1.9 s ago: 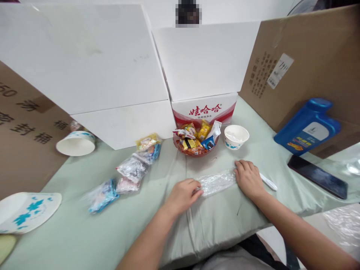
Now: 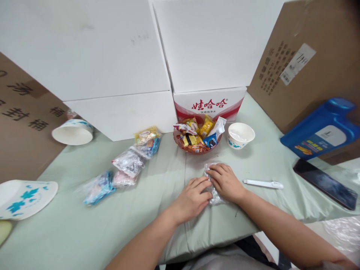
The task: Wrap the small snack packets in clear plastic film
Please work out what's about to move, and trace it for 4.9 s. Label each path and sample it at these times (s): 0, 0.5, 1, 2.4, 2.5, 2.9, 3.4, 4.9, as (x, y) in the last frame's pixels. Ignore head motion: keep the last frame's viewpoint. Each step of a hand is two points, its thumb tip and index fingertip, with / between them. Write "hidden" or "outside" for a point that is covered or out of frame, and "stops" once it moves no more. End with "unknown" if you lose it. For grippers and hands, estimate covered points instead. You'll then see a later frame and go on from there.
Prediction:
clear plastic film: (129, 162) (129, 162) (129, 162) (129, 162) (129, 162) (129, 162) (132, 162) (204, 183)
black, white and red snack packet: (129, 162) (129, 162) (129, 162) (129, 162) (129, 162) (129, 162) (133, 162) (204, 182)
white utility knife: (263, 184) (263, 184) (263, 184) (263, 184) (263, 184) (263, 184) (263, 184) (251, 183)
left hand: (209, 200)/(213, 197) (200, 186)/(203, 184) (201, 189)/(204, 176) (202, 191)/(205, 187) (202, 190)/(205, 187) (137, 162)/(130, 152) (126, 164)/(123, 155) (198, 186)/(203, 183)
right hand: (212, 178)/(206, 173) (212, 188)/(208, 184) (216, 179)/(212, 175) (231, 139)/(231, 137) (228, 137)/(230, 135) unknown

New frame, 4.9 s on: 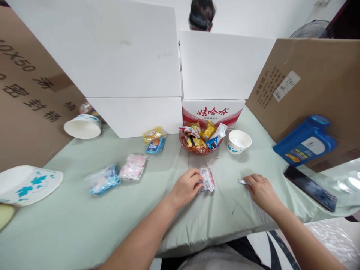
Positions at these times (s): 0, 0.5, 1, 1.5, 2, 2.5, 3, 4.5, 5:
clear plastic film: (206, 179) (204, 178) (198, 179) (199, 184) (202, 191) (209, 189) (211, 189) (211, 197) (218, 195)
black, white and red snack packet: (206, 179) (203, 179) (195, 183) (197, 183) (196, 184) (210, 192) (200, 135) (202, 137) (202, 137)
white utility knife: (247, 183) (219, 179) (263, 180) stops
left hand: (200, 183)/(204, 180) (199, 185)/(200, 167) (175, 162)/(175, 161) (185, 175)/(190, 174) (195, 198)/(197, 173) (192, 207)/(195, 176) (191, 207)/(196, 177) (194, 238)/(197, 214) (192, 217)/(195, 219)
right hand: (247, 182)/(243, 180) (219, 180)/(214, 177) (227, 182)/(221, 178) (219, 180)/(214, 177) (198, 192)/(194, 173) (212, 204)/(207, 183) (199, 139)/(196, 133) (245, 241)/(226, 213) (257, 211)/(250, 212)

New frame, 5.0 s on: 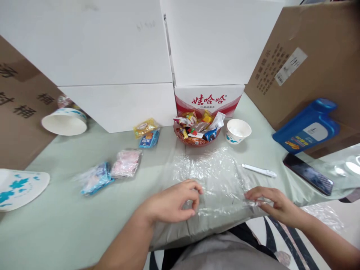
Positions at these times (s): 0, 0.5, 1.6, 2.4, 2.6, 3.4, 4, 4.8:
clear plastic film: (217, 187) (206, 168) (202, 167) (206, 167) (202, 167) (207, 166) (202, 169) (208, 173)
left hand: (191, 211)/(194, 213) (186, 162)/(178, 157) (171, 165)/(171, 157) (196, 174)/(197, 160) (198, 179)/(194, 158) (176, 182)/(180, 184) (176, 164)/(175, 161) (185, 172)/(187, 166)
right hand: (256, 201)/(249, 202) (230, 155)/(227, 154) (227, 155)/(226, 152) (217, 165)/(215, 154) (209, 174)/(208, 155) (240, 181)/(235, 180) (231, 162)/(231, 160) (233, 185)/(228, 175)

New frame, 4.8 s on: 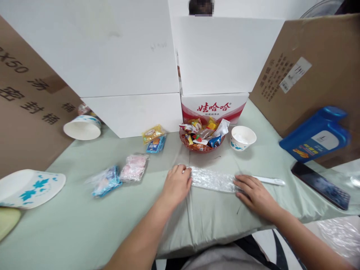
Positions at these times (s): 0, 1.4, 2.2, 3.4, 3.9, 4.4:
clear plastic film: (213, 180) (220, 185) (216, 176) (216, 177) (234, 142) hidden
left hand: (190, 178)/(192, 172) (216, 205)/(220, 192) (208, 186)/(211, 189) (210, 191)/(215, 185) (203, 184)/(206, 183) (204, 185)/(205, 180)
right hand: (238, 194)/(233, 183) (218, 169)/(217, 169) (221, 203)/(212, 186) (222, 172)/(220, 167) (236, 147)/(230, 145) unknown

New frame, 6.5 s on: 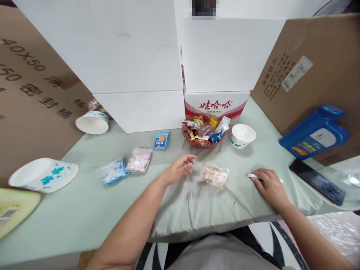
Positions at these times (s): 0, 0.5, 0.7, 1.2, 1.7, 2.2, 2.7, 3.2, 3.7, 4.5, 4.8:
clear plastic film: (213, 175) (214, 178) (217, 179) (210, 175) (216, 192) (214, 196) (214, 194) (216, 192) (209, 196) (213, 196) (214, 195)
yellow snack packet: (214, 175) (215, 176) (217, 179) (212, 175) (214, 176) (216, 176) (217, 163) (206, 124) stops
white utility knife: (260, 178) (244, 176) (238, 175) (281, 183) stops
left hand: (196, 166)/(198, 159) (207, 187)/(212, 173) (210, 192)/(216, 175) (196, 169)/(198, 165) (201, 190)/(203, 192) (206, 188)/(210, 180) (207, 205)/(209, 178) (211, 198)/(209, 174) (197, 171)/(197, 160) (202, 182)/(203, 166) (202, 181)/(203, 165)
right hand: (253, 178)/(252, 174) (217, 183)/(217, 180) (236, 176)/(236, 174) (222, 180)/(219, 167) (233, 220)/(232, 217) (224, 186)/(218, 171) (222, 166)/(219, 157) (212, 126)/(212, 116) (208, 190)/(209, 162) (219, 174)/(225, 156) (246, 169)/(242, 163)

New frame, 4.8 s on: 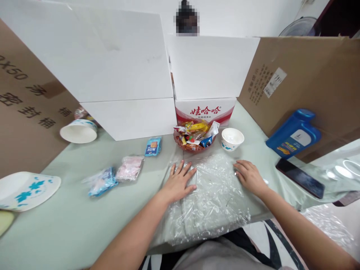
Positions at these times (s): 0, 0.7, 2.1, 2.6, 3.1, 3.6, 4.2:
clear plastic film: (207, 199) (210, 201) (199, 200) (202, 209) (204, 218) (206, 204) (212, 177)
left hand: (194, 186)/(196, 169) (190, 223)/(193, 203) (166, 232)/(166, 238) (170, 207)/(166, 210) (170, 208)/(171, 210) (172, 191)/(173, 192) (201, 189)/(202, 173)
right hand: (237, 170)/(233, 165) (242, 224)/(229, 205) (222, 183)/(220, 185) (228, 180)/(224, 180) (234, 197)/(233, 200) (233, 179)/(232, 181) (228, 162)/(226, 160)

